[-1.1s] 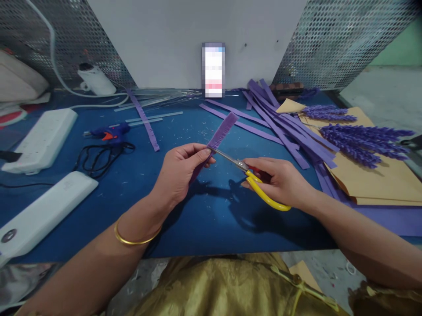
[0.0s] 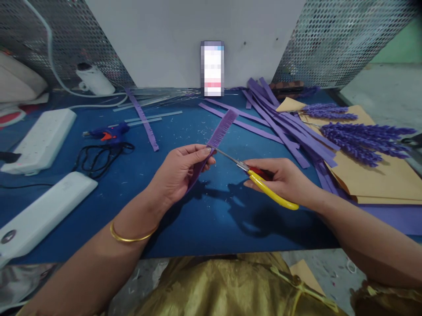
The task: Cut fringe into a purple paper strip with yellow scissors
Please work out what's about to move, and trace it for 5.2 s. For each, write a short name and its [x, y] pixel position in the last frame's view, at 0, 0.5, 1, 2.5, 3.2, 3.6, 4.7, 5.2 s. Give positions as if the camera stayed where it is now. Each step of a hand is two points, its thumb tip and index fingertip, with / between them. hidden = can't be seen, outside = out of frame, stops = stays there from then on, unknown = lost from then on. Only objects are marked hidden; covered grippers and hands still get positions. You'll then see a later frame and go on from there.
fringed purple paper strip: [213, 144] [211, 141] [212, 140] [215, 142] [214, 146] [213, 145] [214, 124] [218, 137]
yellow-handled scissors: [253, 176] [251, 175] [252, 175] [251, 175] [254, 177] [253, 175] [248, 158] [250, 168]
left hand: [217, 150]/[213, 152] [216, 149]/[212, 149] [215, 150]/[212, 150] [216, 151]/[214, 152] [216, 153]/[213, 156] [216, 151]/[214, 153] [215, 132]/[212, 136] [216, 144]/[214, 148]
right hand: [244, 185]/[240, 178] [242, 185]/[238, 167] [244, 184]/[241, 169] [242, 185]/[240, 171] [245, 187]/[244, 181] [244, 186]/[239, 177] [240, 165]/[240, 158] [242, 174]/[237, 166]

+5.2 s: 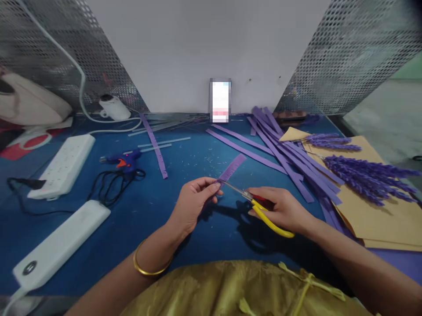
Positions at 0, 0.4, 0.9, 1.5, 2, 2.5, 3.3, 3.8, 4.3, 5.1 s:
yellow-handled scissors: [255, 204] [257, 207] [256, 209] stops
right hand: [248, 211]/[243, 199] [249, 216]/[243, 202] [250, 218]/[244, 197] [250, 218]/[245, 199] [250, 218]/[244, 200] [249, 220]/[243, 200] [249, 218]/[243, 200] [251, 218]/[243, 202] [250, 220]/[245, 209] [250, 221]/[244, 202]

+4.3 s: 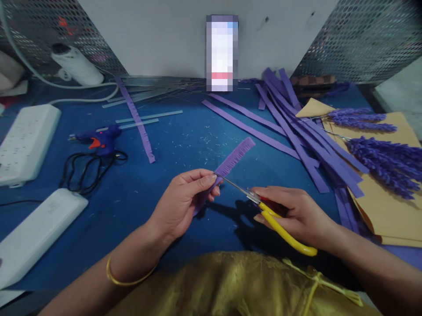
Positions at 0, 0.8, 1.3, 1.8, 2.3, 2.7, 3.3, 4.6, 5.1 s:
right hand: [254, 218]/[248, 203] [253, 218]/[247, 194] [255, 218]/[248, 196] [253, 218]/[246, 196] [255, 217]/[247, 196] [254, 219]/[246, 198] [255, 218]/[247, 203] [255, 218]/[248, 194] [254, 218]/[247, 194]

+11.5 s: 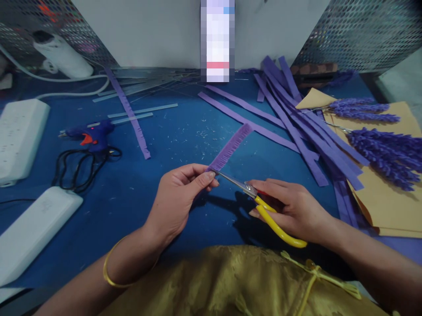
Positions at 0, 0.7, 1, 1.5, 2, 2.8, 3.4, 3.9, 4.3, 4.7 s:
right hand: [251, 212]/[244, 189] [251, 213]/[245, 189] [251, 212]/[245, 191] [252, 215]/[247, 199] [251, 211]/[245, 188] [252, 213]/[246, 192] [251, 212]/[245, 191] [251, 210]/[245, 190] [251, 212]/[245, 191] [251, 213]/[246, 194]

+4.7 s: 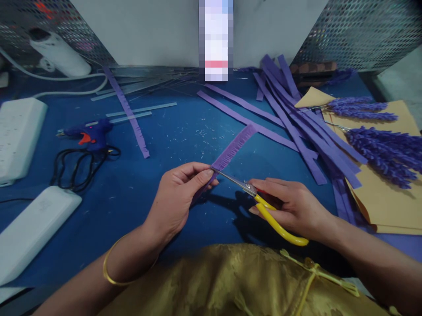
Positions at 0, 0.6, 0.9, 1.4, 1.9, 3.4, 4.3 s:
yellow-handled scissors: [259, 199] [254, 198] [251, 191] [247, 188] stops
right hand: [251, 212]/[245, 193] [244, 205]/[240, 189] [243, 200]/[239, 183] [243, 197]/[239, 182] [241, 196]/[237, 176] stops

